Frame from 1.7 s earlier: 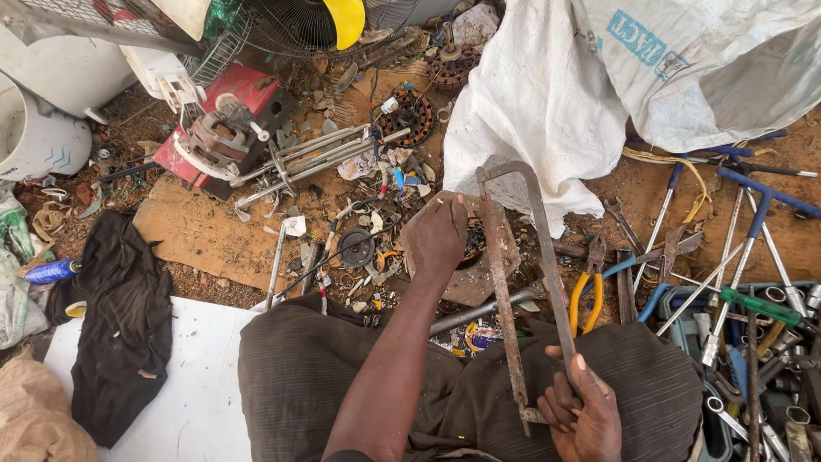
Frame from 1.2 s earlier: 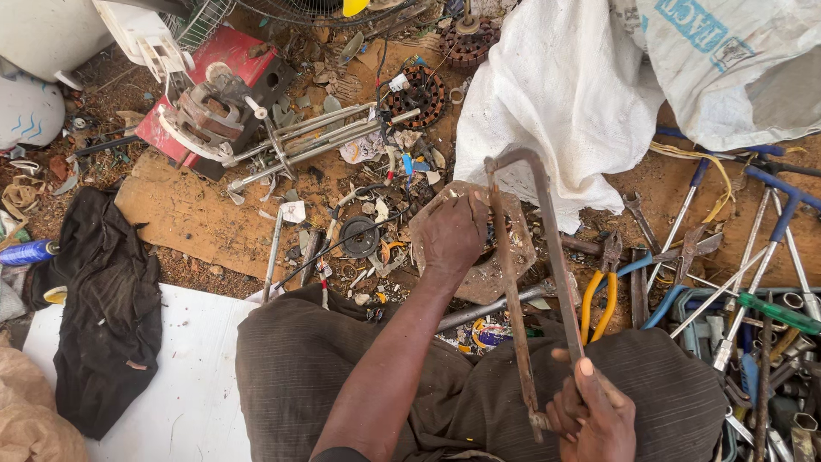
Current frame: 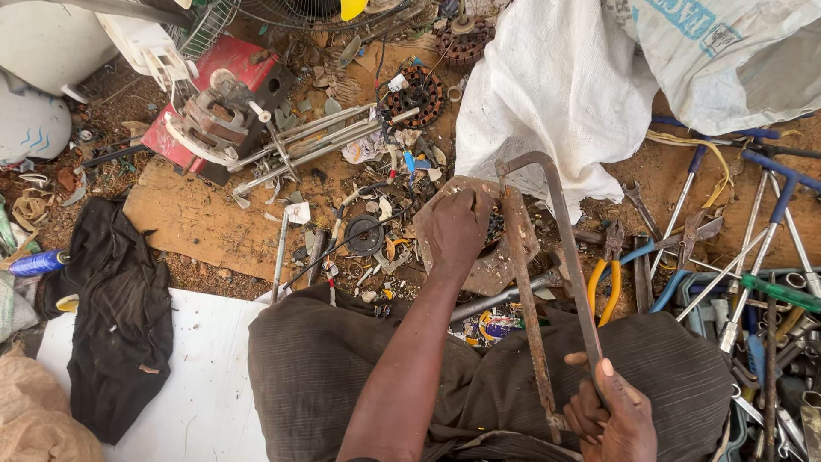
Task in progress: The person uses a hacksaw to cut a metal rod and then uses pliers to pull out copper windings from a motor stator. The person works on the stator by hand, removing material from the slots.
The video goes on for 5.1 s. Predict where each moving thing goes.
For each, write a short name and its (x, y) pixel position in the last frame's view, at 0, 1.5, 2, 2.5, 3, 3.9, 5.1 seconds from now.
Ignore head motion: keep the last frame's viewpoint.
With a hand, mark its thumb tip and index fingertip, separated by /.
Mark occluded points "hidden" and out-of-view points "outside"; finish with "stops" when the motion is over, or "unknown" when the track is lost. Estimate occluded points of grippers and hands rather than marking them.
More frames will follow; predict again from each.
rusty hacksaw: (575, 267) (599, 151) (578, 264) (575, 255) (591, 261) (577, 244) (579, 264)
left hand: (484, 194)/(473, 205) (456, 199)/(462, 210) (484, 191)/(472, 206) (485, 194)/(473, 205) (489, 201)/(477, 210) (488, 195)/(474, 206) (488, 194)/(473, 203)
right hand: (612, 361)/(575, 362) (608, 269)/(572, 263) (617, 354)/(579, 350) (618, 356)/(583, 352) (636, 364)/(601, 362) (617, 350)/(582, 345) (621, 367)/(586, 362)

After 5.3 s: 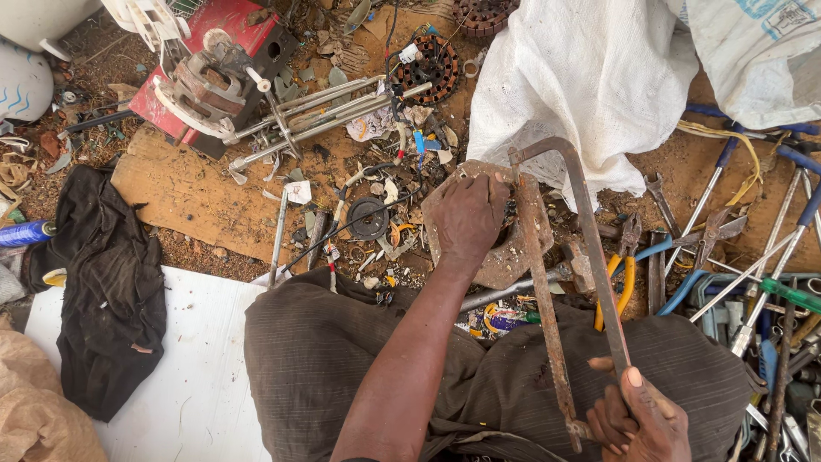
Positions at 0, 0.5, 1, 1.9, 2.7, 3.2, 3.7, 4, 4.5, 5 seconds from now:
rusty hacksaw: (595, 257) (560, 65) (581, 146) (584, 169) (807, 234) (694, 208) (602, 240) (597, 241) (601, 248) (597, 258)
small dark motor stator with copper windings: (503, 212) (506, 212) (509, 211) hidden (484, 207) (495, 200) (487, 205) (492, 205) (498, 209) (499, 209)
left hand: (501, 181)/(487, 193) (501, 181)/(490, 192) (508, 186)/(495, 199) (513, 188)/(498, 199) outside (523, 203)/(508, 191) (497, 199)/(475, 171) (491, 174)/(481, 189) (493, 166)/(484, 201) (491, 175)/(486, 191)
right hand: (635, 368)/(595, 363) (586, 165)/(554, 176) (599, 247)/(566, 248) (595, 265)/(562, 264) outside (713, 356)/(659, 336) (645, 342)/(601, 334) (642, 339)/(598, 333) (649, 364)/(607, 354) (645, 375)/(609, 367)

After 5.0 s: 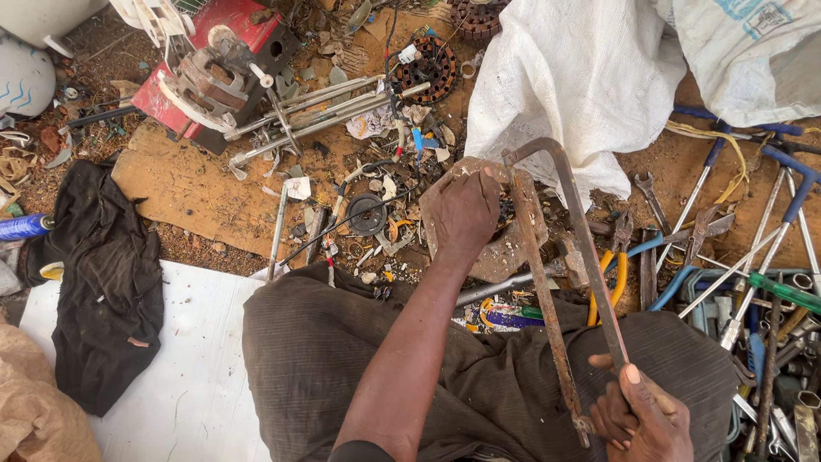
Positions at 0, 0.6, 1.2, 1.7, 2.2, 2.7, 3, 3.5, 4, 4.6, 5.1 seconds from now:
rusty hacksaw: (590, 254) (545, 129) (584, 202) (574, 172) (560, 62) (587, 212) (626, 192) (595, 244) (605, 234) (587, 257) (591, 66)
small dark motor stator with copper windings: (495, 208) (486, 201) (499, 210) (502, 211) (504, 212) (507, 213) (510, 217) (504, 209) (506, 207) (505, 207) (503, 215)
left hand: (487, 172)/(482, 188) (469, 160)/(465, 179) (501, 177)/(489, 196) (501, 172)/(486, 187) (509, 183)/(488, 201) (503, 181)/(490, 196) (496, 179)/(488, 198) (498, 181)/(488, 194) (496, 182)/(487, 192) (500, 175)/(488, 195) (492, 186)/(486, 209)
right hand: (637, 367)/(602, 361) (570, 220)/(542, 226) (612, 292)/(572, 287) (587, 267)/(555, 264) (581, 138)/(552, 144) (605, 312)/(569, 304) (641, 297)/(598, 288) (618, 348)/(579, 340) (622, 348)/(584, 336) (616, 365)/(578, 360) (586, 183)/(556, 181)

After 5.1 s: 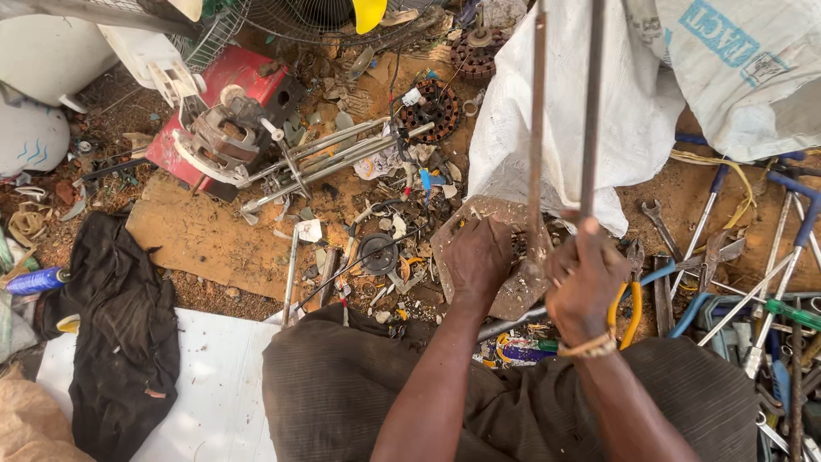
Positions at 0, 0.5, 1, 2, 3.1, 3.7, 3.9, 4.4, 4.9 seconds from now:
rusty hacksaw: (593, 109) (601, 285) (605, 292) (537, 93) (561, 119) (596, 278) (592, 281) (573, 156) (588, 111)
left hand: (500, 220)/(494, 242) (506, 217)/(494, 228) (504, 219)/(491, 229) (506, 219)/(499, 232) (508, 218)/(495, 232) (504, 211)/(496, 219) (505, 212)/(493, 217) (508, 219)/(496, 235) (504, 211)/(492, 218)
right hand: (595, 221)/(565, 218) (652, 401)/(614, 388) (652, 407)/(610, 397) (574, 182)/(545, 188) (582, 225)/(548, 232) (646, 377)/(603, 380) (638, 381)/(595, 382) (591, 248)/(557, 252) (587, 218)/(550, 222)

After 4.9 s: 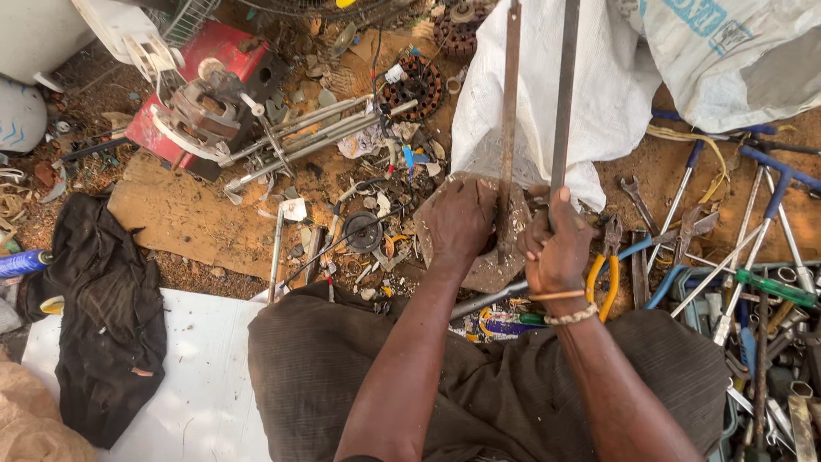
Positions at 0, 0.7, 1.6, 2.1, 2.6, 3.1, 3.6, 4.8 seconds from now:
rusty hacksaw: (566, 83) (589, 243) (547, 161) (615, 229) (575, 260) (562, 225) (530, 134) (556, 198)
left hand: (487, 188)/(475, 195) (493, 196)/(477, 205) (496, 203)/(482, 211) (465, 199)/(460, 194) (480, 190)/(469, 198) (489, 199)/(481, 211) (489, 190)/(477, 201) (485, 196)/(477, 207)
right hand: (565, 191)/(530, 196) (630, 352)/(589, 351) (570, 247)/(543, 251) (657, 329)/(609, 331) (621, 353)/(582, 356) (607, 320)/(570, 325) (568, 222)/(540, 232) (597, 282)/(563, 291)

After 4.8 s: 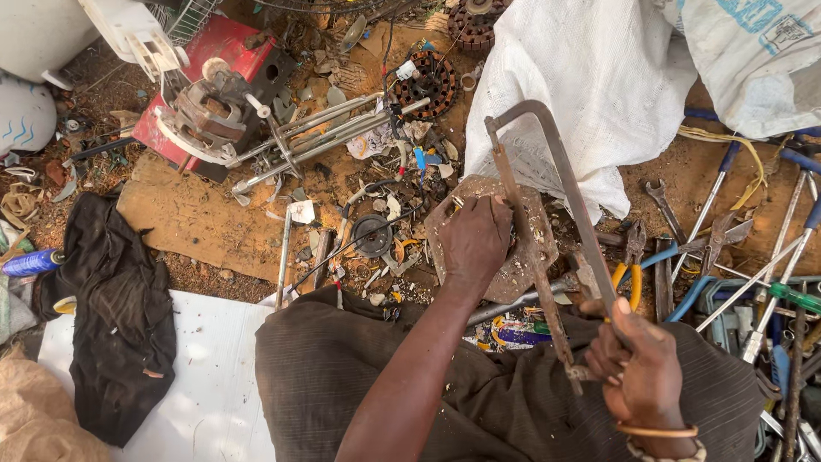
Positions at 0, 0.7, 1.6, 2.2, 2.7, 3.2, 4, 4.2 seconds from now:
rusty hacksaw: (576, 205) (603, 249) (596, 236) (602, 233) (604, 243) (579, 176) (589, 208) (552, 148)
left hand: (500, 200)/(491, 210) (492, 195)/(483, 194) (499, 193)/(486, 203) (501, 194)/(487, 203) (502, 193)/(490, 201) (509, 207)/(495, 217) (509, 195)/(494, 208) (507, 198)/(496, 209)
right hand: (619, 296)/(581, 304) (663, 351)/(620, 330) (660, 342)/(618, 319) (668, 338)/(624, 318) (674, 353)/(629, 331) (635, 266)/(594, 257) (629, 301)/(596, 278) (600, 233)/(573, 225)

